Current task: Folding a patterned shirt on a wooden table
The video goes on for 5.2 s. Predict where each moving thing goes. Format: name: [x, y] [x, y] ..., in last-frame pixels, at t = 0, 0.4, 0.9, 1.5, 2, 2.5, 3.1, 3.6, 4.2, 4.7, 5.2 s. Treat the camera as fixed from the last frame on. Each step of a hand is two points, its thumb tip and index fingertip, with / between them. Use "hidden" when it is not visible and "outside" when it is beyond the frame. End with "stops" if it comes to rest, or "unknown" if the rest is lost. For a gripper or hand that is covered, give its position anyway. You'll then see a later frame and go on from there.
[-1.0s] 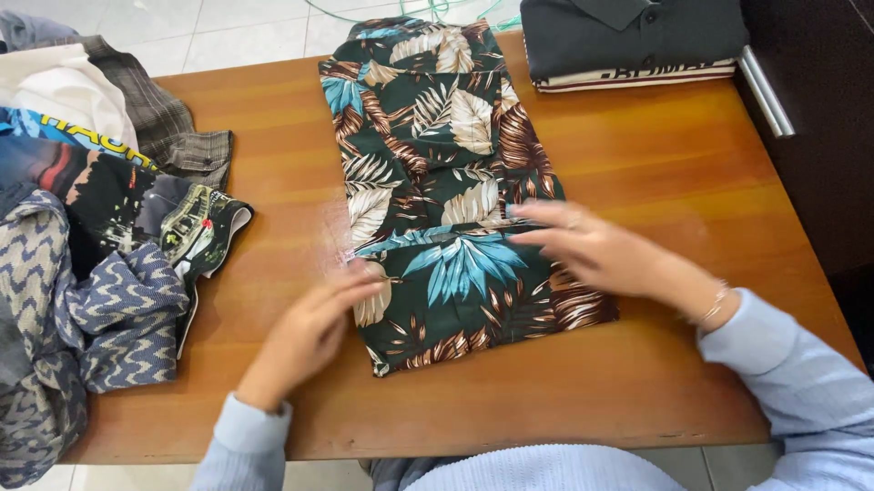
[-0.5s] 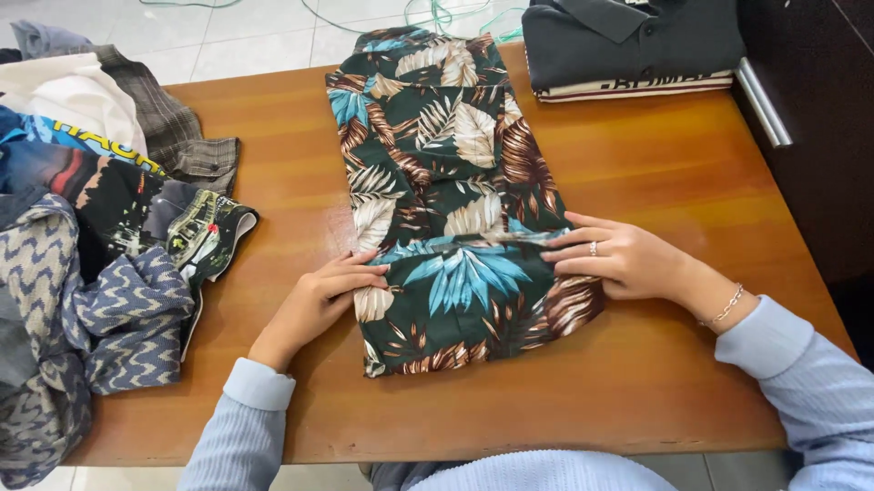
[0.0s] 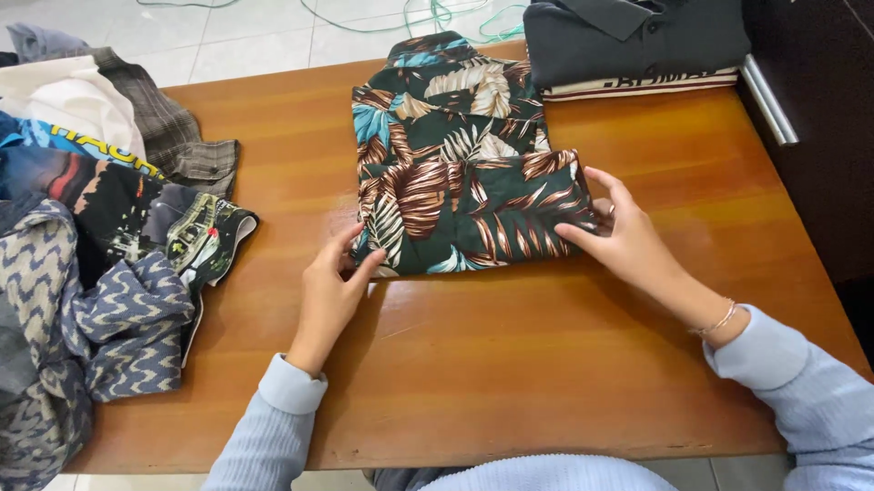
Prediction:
dark green leaf-patterned shirt: [462, 166] [461, 170] [461, 179] [460, 213] [456, 206] [459, 205] [463, 198] [463, 195] stops
left hand: [382, 254]/[361, 220] [366, 258]/[362, 227] [380, 250]/[362, 217] [372, 284]/[372, 256] [366, 275]/[369, 254] [397, 303]/[394, 254] [395, 336]/[389, 334] [372, 201]/[363, 215] [357, 218]/[338, 213] [370, 283]/[348, 241] [362, 214]/[352, 205]
right hand: [561, 228]/[583, 170] [561, 225]/[566, 178] [571, 207]/[568, 182] [569, 222]/[574, 194] [544, 230]/[539, 206] [510, 273]/[496, 224] [493, 314]/[466, 304] [423, 201]/[451, 206] [436, 204]/[459, 214] [460, 238]/[474, 245] [436, 187]/[445, 187]

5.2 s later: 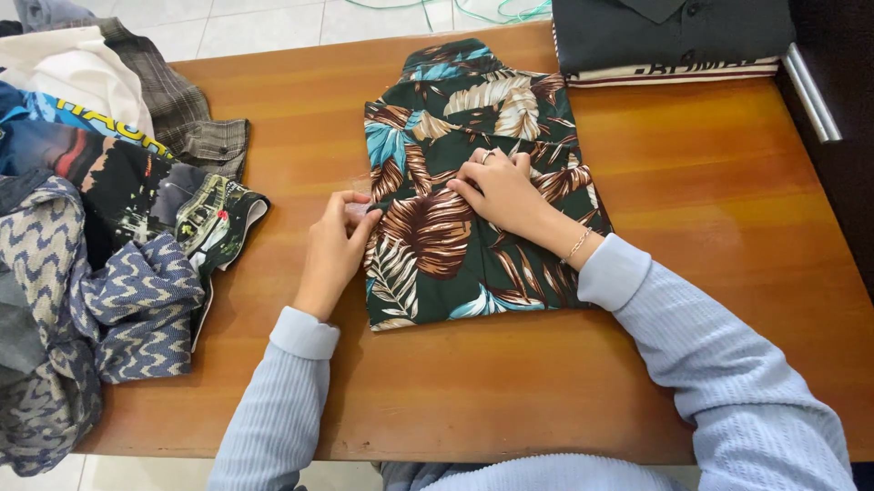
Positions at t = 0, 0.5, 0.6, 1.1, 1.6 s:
left hand: [377, 212]/[366, 202] [446, 188]/[446, 183] [457, 191]/[458, 183] [472, 189]/[472, 176] [439, 183]/[450, 166]
right hand: [453, 185]/[463, 185] [477, 199]/[480, 188] [478, 199]/[479, 186] [481, 192]/[476, 169] [541, 168]/[532, 152]

